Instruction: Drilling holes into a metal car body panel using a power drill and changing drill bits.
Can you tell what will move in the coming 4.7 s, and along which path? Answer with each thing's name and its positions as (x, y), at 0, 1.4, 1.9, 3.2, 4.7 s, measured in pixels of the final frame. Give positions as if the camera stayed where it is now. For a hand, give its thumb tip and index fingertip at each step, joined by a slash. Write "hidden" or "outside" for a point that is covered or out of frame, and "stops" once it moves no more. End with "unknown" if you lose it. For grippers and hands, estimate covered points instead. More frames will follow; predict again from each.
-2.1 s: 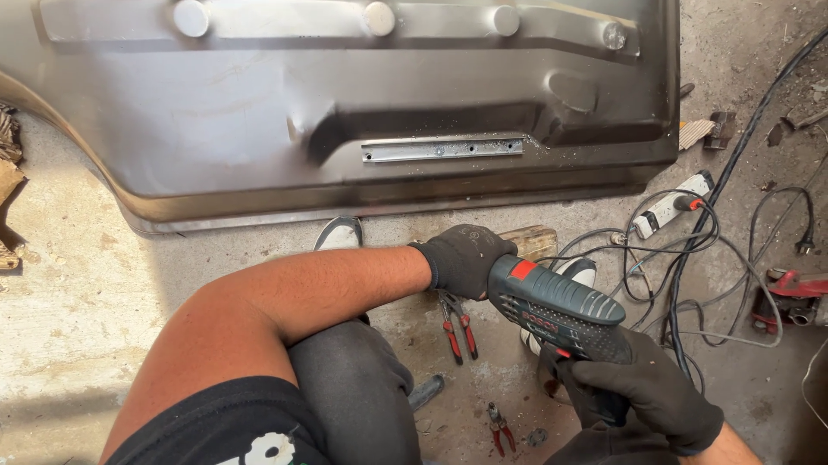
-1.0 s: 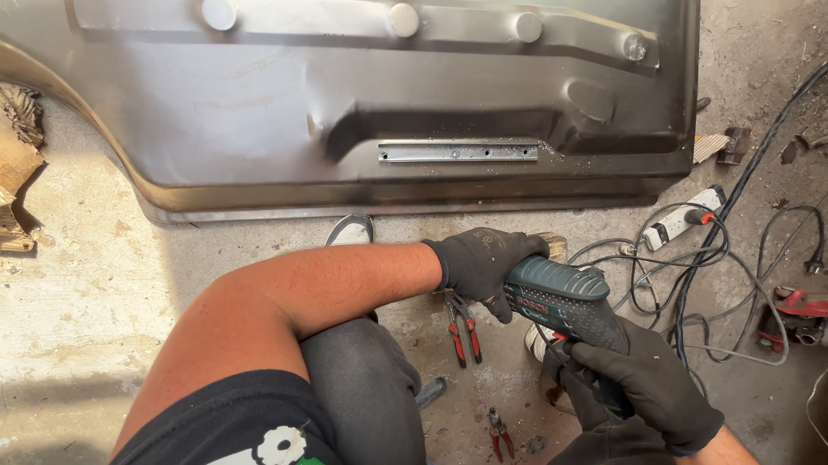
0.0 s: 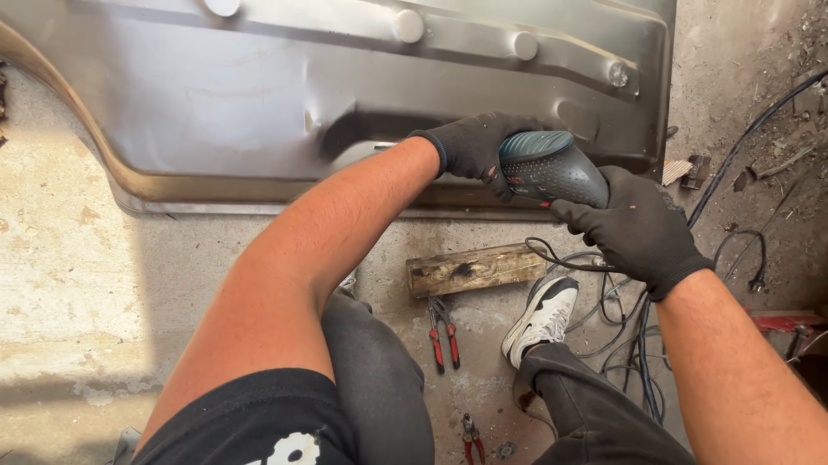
blue Bosch power drill: (550, 168) (535, 179) (545, 175) (524, 175) (514, 164)
left hand: (501, 201)/(555, 131) (541, 155)/(556, 140) (549, 157)/(562, 143) (532, 159)/(539, 143) (520, 150)/(527, 139)
right hand: (553, 206)/(576, 203) (503, 210)/(525, 194) (516, 208)/(534, 191) (499, 194)/(523, 173) (498, 182)/(516, 172)

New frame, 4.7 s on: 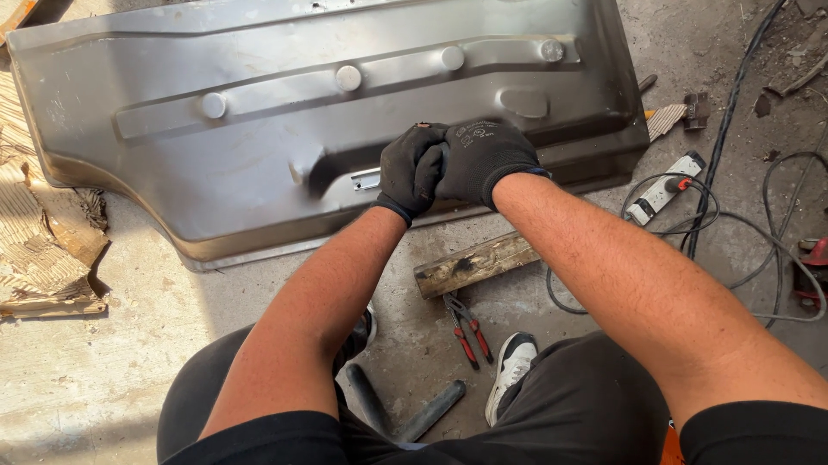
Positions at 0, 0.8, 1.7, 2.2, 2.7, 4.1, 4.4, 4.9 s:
blue Bosch power drill: (442, 158) (516, 160) (443, 158) stops
left hand: (438, 145)/(449, 134) (406, 143)/(419, 131) (439, 145)/(448, 134) (445, 143)/(452, 134) (443, 143)/(449, 134) (434, 143)/(443, 133) stops
right hand: (431, 176)/(454, 164) (406, 161)/(429, 152) (436, 171)/(457, 163) (437, 169)/(457, 162) (439, 162)/(457, 164) (439, 165)/(449, 159) (439, 169)/(448, 160) (442, 171)/(448, 158)

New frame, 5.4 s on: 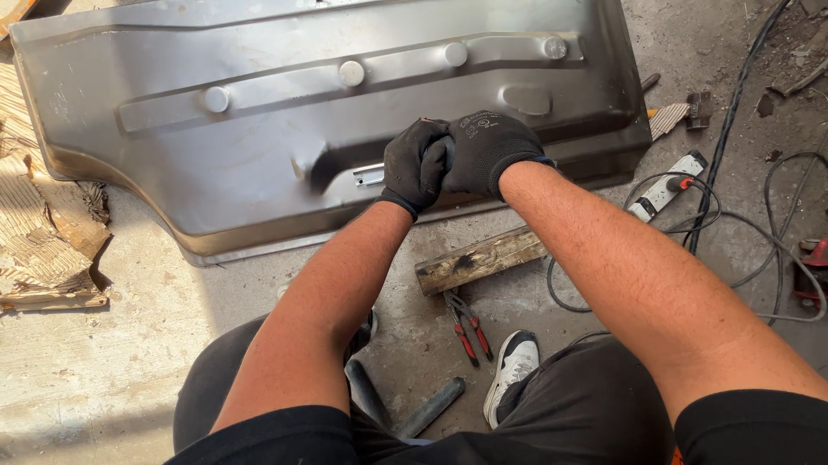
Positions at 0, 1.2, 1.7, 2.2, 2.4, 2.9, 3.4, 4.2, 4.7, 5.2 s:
blue Bosch power drill: (449, 151) (447, 152) (444, 150) (450, 153) (450, 149) (448, 148) (452, 148) (473, 170) (475, 146) (457, 156)
left hand: (440, 143)/(448, 132) (442, 142)/(447, 134) (439, 143)/(444, 134) (443, 145)/(448, 135) (444, 144)/(448, 134) (442, 143)/(445, 132) (448, 142)/(451, 132) (477, 203)/(475, 129) (495, 161)/(455, 112) (485, 171)/(464, 124)
right hand: (448, 173)/(453, 155) (442, 182)/(455, 154) (442, 183)/(455, 156) (444, 182)/(456, 157) (441, 184)/(457, 155) (438, 185)/(459, 156) (441, 183)/(459, 140) (476, 204)/(486, 155) (471, 183)/(492, 143) (446, 192)/(469, 147)

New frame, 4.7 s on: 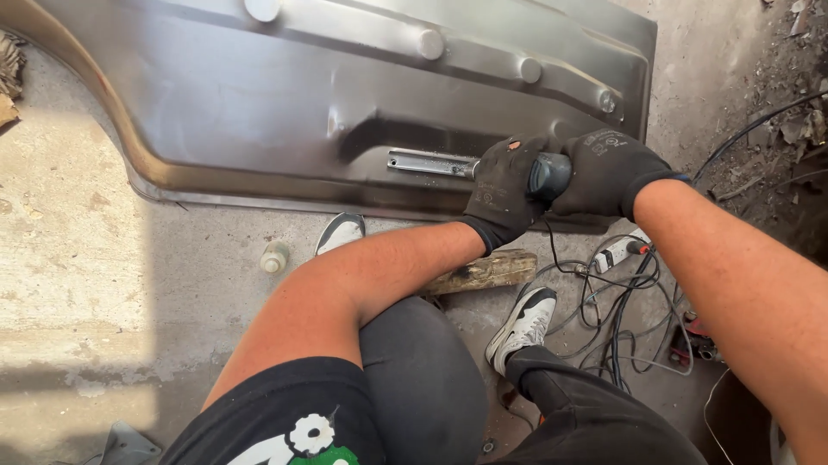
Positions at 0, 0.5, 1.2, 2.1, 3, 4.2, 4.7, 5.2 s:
blue Bosch power drill: (550, 176) (531, 180) (537, 179) (527, 180) (528, 183) (632, 348) (596, 433) (582, 460)
left hand: (553, 193)/(541, 134) (542, 200)/(541, 149) (538, 200)/(542, 146) (533, 196)/(528, 144) (493, 110)/(494, 88) (563, 393)/(553, 331) (678, 461)/(673, 462) outside
right hand: (545, 213)/(568, 179) (527, 217)/(552, 177) (550, 201)/(567, 181) (552, 202)/(564, 180) (561, 222)/(563, 193) (616, 434)/(626, 379) (555, 421)/(599, 386) (548, 412)/(597, 390)

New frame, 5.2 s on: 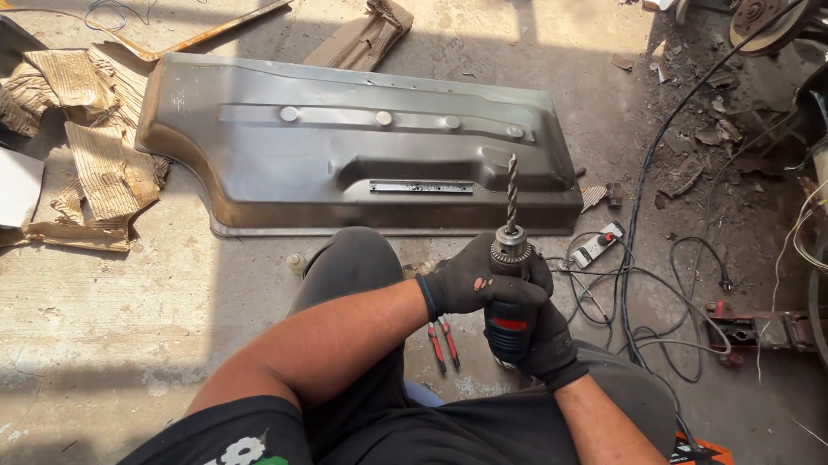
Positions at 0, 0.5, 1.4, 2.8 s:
blue Bosch power drill: (510, 300) (504, 296) (509, 272) (505, 279)
left hand: (546, 303)/(542, 287) (548, 292)/(544, 281) (520, 249)/(514, 235) (535, 251)/(488, 243)
right hand: (504, 310)/(531, 274) (509, 292)/(536, 267) (529, 291)/(555, 277) (494, 348)/(505, 332)

